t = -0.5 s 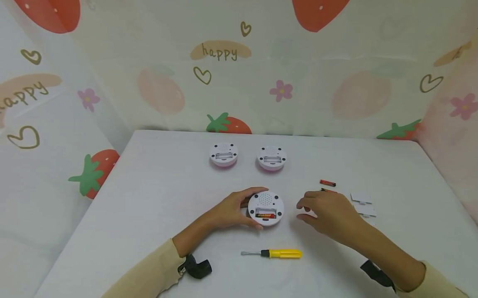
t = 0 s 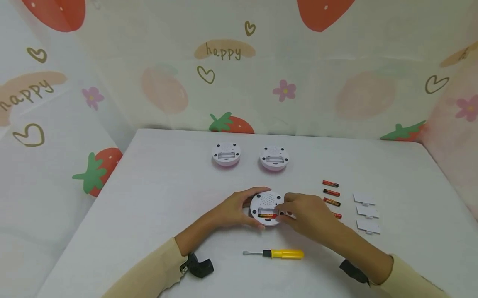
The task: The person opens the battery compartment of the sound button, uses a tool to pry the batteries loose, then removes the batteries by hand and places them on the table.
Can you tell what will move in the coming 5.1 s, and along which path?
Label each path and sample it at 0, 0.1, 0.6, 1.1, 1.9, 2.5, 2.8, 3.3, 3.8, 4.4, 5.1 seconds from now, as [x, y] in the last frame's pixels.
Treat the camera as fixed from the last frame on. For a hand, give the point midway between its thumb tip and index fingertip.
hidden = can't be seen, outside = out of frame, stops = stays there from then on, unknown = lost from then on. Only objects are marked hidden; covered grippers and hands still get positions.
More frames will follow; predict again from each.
red and black battery: [267, 215] [267, 215] [266, 217] [267, 217] [267, 216] [282, 216] [296, 221] [320, 230] [338, 233] stops
right hand: [272, 212] [269, 212] [268, 213] [268, 213] [268, 211] [281, 215] [295, 218] [319, 228] [334, 231] [334, 232] [324, 224]

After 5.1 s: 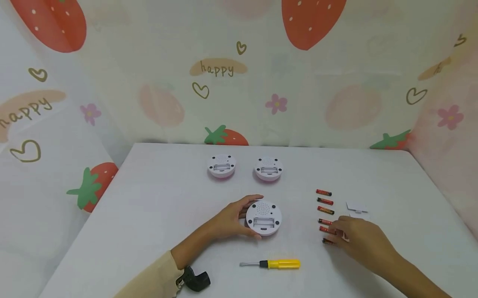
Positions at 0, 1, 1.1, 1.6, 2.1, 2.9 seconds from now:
round white sound button: [264, 218] [265, 215] [266, 215] [280, 198] [306, 171] [315, 169]
left hand: [258, 212] [257, 211] [258, 210] [270, 194] [296, 170] [304, 169]
right hand: [319, 232] [270, 212] [271, 212] [285, 197] [308, 173] [315, 170]

